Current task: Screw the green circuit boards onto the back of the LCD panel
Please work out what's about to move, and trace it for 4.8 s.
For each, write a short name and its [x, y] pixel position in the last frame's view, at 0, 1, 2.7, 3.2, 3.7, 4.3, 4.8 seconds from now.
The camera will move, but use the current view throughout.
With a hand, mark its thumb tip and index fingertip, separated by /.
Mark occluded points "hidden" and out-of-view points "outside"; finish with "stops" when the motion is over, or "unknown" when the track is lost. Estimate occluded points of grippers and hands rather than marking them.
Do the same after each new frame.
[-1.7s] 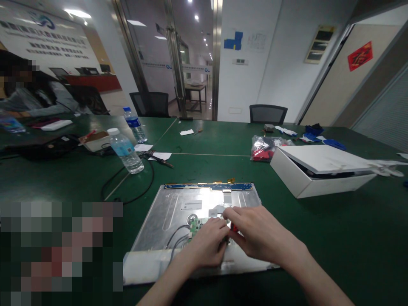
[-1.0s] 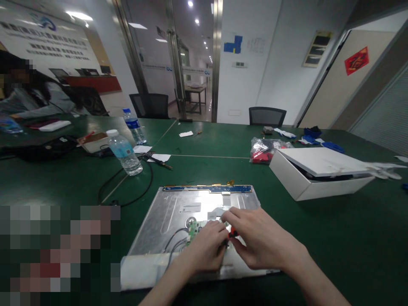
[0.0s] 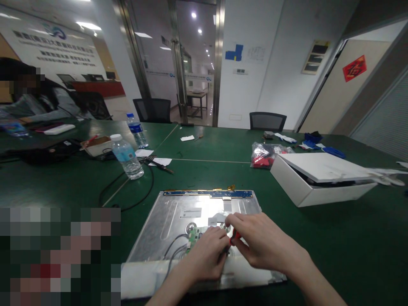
right hand: [238, 242]/[232, 235] [236, 242]/[232, 236] [237, 241]/[233, 236] [239, 242]/[235, 238] [238, 245]/[231, 237] [230, 239]/[229, 234] [228, 239]/[235, 238]

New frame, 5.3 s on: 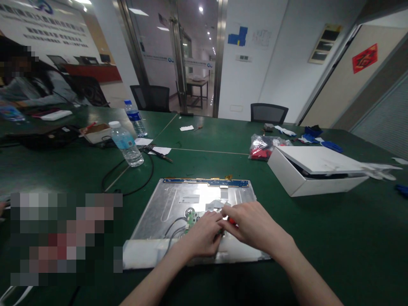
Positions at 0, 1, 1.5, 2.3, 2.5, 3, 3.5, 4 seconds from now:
right hand: [223, 222]/[228, 222] [224, 223]/[230, 220] [224, 222]/[230, 220] [225, 224]/[230, 218] [228, 221]/[230, 217] stops

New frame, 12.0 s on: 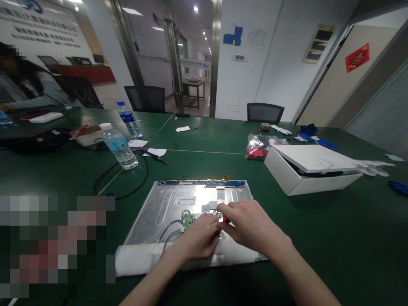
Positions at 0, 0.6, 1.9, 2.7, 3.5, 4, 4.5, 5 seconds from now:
silver LCD panel with green circuit board: [198, 218] [198, 218] [198, 218] [205, 227] [251, 243] [251, 252] [275, 249] [290, 243]
orange-handled screwdriver: [224, 219] [223, 222] [255, 214] [252, 239] [285, 244] [284, 259] [308, 258] [326, 244]
left hand: [216, 238]/[222, 234] [217, 237]/[223, 234] [184, 217]/[183, 214] [154, 236]/[149, 226] [192, 276]/[197, 247] [186, 291]/[192, 259] [216, 272]/[221, 244] [240, 267]/[237, 239]
right hand: [222, 224]/[222, 218] [224, 225]/[220, 220] [248, 212]/[248, 214] [246, 234]/[247, 222] [274, 234]/[274, 229] [276, 248]/[272, 239] [296, 248]/[292, 243] [318, 237]/[315, 234]

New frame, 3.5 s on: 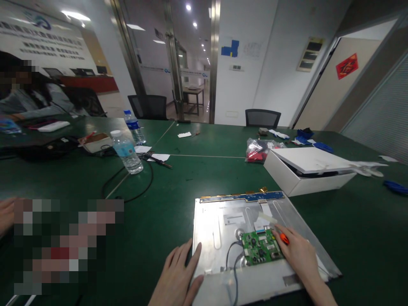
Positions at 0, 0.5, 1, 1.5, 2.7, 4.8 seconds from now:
silver LCD panel with green circuit board: [254, 241] [255, 249] [277, 246] [291, 240] [324, 241] [345, 239]
orange-handled screwdriver: [286, 241] [286, 256] [309, 255] [326, 241] [357, 249] [356, 257]
left hand: [199, 274]/[203, 246] [193, 289]/[198, 257] [221, 270]/[225, 242] [244, 265]/[240, 238] [294, 302]/[274, 239] [332, 305]/[304, 242]
right hand: [276, 232]/[275, 228] [278, 245]/[274, 238] [297, 245]/[293, 241] [317, 234]/[315, 232] [349, 244]/[342, 239] [343, 252]/[342, 250]

